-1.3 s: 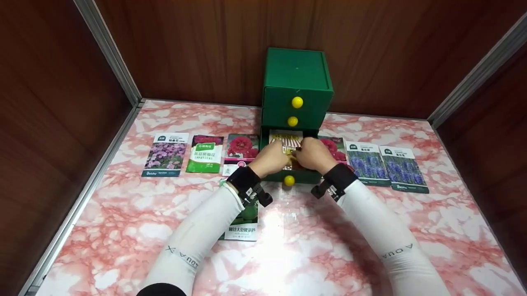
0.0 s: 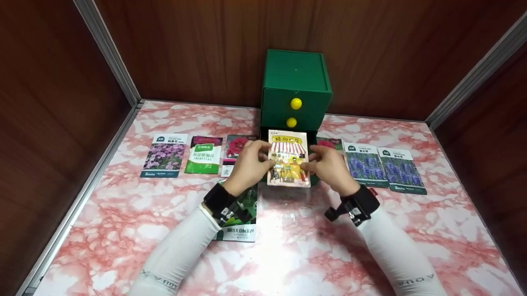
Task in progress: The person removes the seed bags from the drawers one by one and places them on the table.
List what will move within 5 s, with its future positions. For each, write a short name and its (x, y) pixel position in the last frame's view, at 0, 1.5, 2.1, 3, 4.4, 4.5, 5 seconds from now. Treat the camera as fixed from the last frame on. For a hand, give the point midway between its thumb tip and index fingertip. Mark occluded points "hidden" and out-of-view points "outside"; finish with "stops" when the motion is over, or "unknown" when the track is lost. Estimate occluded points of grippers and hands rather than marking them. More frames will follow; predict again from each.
seed bag with striped awning illustration: (288, 159) (276, 215) stops
left hand: (278, 152) (266, 202) (268, 205) (269, 199) (284, 147) (285, 148) (284, 156)
right hand: (310, 153) (297, 210) (299, 210) (306, 198) (308, 148) (306, 149) (303, 157)

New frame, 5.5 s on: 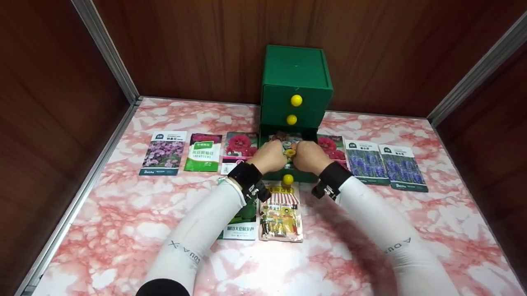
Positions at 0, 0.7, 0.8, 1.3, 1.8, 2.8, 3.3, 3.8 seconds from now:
seed bag with multicolored flowers: (288, 150) (288, 149) (288, 148) (288, 148) (290, 154) (312, 189) (322, 205) (324, 212)
left hand: (285, 155) (285, 150) (283, 149) (281, 142) (281, 149) (301, 185) (312, 202) (314, 212)
right hand: (302, 155) (301, 151) (300, 150) (304, 148) (310, 147) (332, 182) (345, 196) (345, 204)

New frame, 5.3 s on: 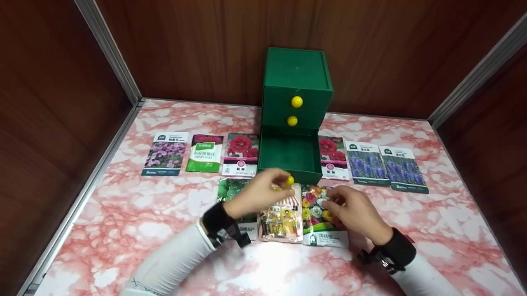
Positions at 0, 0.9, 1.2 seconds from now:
left hand: (296, 182) (275, 86) (278, 86)
right hand: (328, 197) (293, 184) (291, 184)

